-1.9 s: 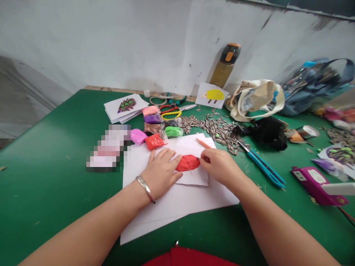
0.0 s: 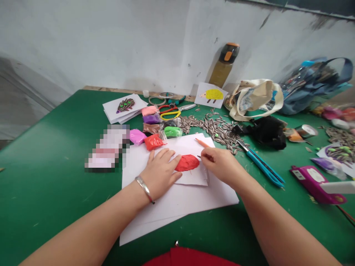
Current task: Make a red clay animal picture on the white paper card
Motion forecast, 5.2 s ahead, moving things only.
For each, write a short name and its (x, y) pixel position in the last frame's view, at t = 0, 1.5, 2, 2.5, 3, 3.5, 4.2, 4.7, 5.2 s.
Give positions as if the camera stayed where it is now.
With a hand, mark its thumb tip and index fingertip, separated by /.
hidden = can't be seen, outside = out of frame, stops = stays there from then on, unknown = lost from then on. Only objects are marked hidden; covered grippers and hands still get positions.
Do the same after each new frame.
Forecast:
small dark scraping blade: (199, 157) hidden hidden hidden (193, 154) (193, 153) (192, 154) (196, 152) (192, 158)
right hand: (207, 158)/(207, 164) (203, 156)/(203, 164) (200, 154)/(198, 161) (199, 152)/(197, 159) (198, 152)/(196, 160) (198, 152)/(197, 159) (198, 151)/(197, 159) (203, 152)/(202, 158) (198, 155)/(194, 161)

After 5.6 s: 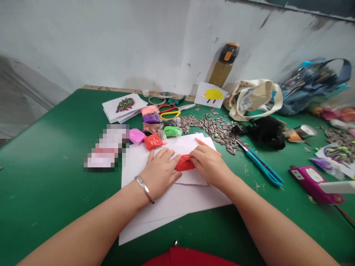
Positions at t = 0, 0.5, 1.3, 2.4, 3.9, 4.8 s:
small dark scraping blade: (189, 159) (188, 158) (192, 163) (193, 165) (189, 162) (193, 156)
right hand: (195, 157)/(192, 163) (194, 157)/(192, 162) (198, 161)/(196, 167) (202, 161)/(201, 169) (197, 159)/(195, 165) (200, 154)/(197, 160)

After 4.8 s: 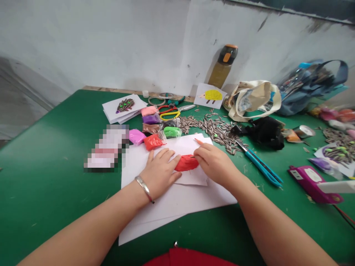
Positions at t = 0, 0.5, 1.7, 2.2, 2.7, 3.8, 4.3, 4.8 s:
small dark scraping blade: (193, 157) hidden (188, 172) (192, 175) (188, 181) (204, 159) (200, 165) (200, 167)
right hand: (199, 155)/(197, 161) (196, 166)/(190, 169) (199, 170)/(194, 176) (199, 172)/(192, 177) (197, 177)/(191, 181) (208, 157)/(202, 158) (206, 163)/(201, 168) (201, 162)/(194, 166)

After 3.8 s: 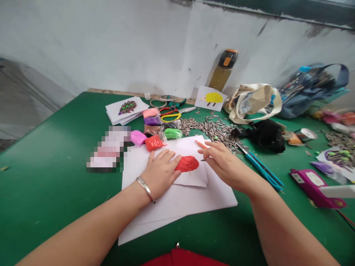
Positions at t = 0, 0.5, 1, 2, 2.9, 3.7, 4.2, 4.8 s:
small dark scraping blade: (203, 160) (200, 167) (199, 168) (199, 171) (196, 171) (190, 174) (188, 171) (188, 171)
right hand: (208, 159)/(202, 160) (206, 165)/(201, 169) (200, 164)/(194, 167) (206, 167)/(201, 174) (202, 167)/(197, 173) (196, 171)/(192, 177) (197, 168)/(188, 170) (195, 169)/(189, 174)

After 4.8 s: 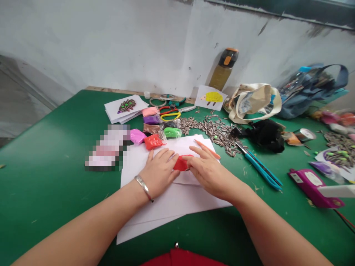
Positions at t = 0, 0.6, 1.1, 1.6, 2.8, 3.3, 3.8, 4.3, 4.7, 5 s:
small dark scraping blade: (187, 170) (187, 175) hidden hidden (190, 154) (192, 154) stops
left hand: (180, 170)/(181, 159) (180, 171)/(180, 160) (177, 171)/(177, 160) (176, 171)/(174, 162) (176, 171)/(176, 157) (178, 175)/(181, 158) (179, 176)/(184, 160) (180, 175)/(184, 156) unknown
right hand: (195, 168)/(189, 173) (195, 172)/(189, 177) (193, 152)/(190, 158) (183, 152)/(182, 156) (197, 151)/(194, 157) (195, 161)/(193, 167) (200, 157)/(196, 162) (200, 155)/(197, 157) (200, 160)/(190, 163) (200, 161)/(188, 162)

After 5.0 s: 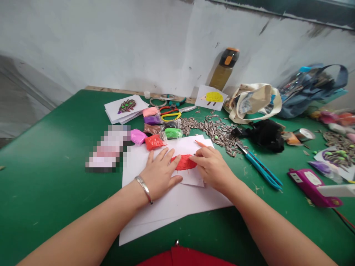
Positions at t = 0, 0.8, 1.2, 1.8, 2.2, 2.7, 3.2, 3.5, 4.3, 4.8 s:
right hand: (201, 161)/(189, 163) (197, 160)/(187, 157) (195, 159)/(184, 154) (195, 164)/(185, 162) (198, 168)/(191, 169) (189, 172)/(178, 168) (199, 170)/(186, 169) (208, 167)/(190, 165) (204, 172)/(192, 174) (199, 170)/(185, 168)

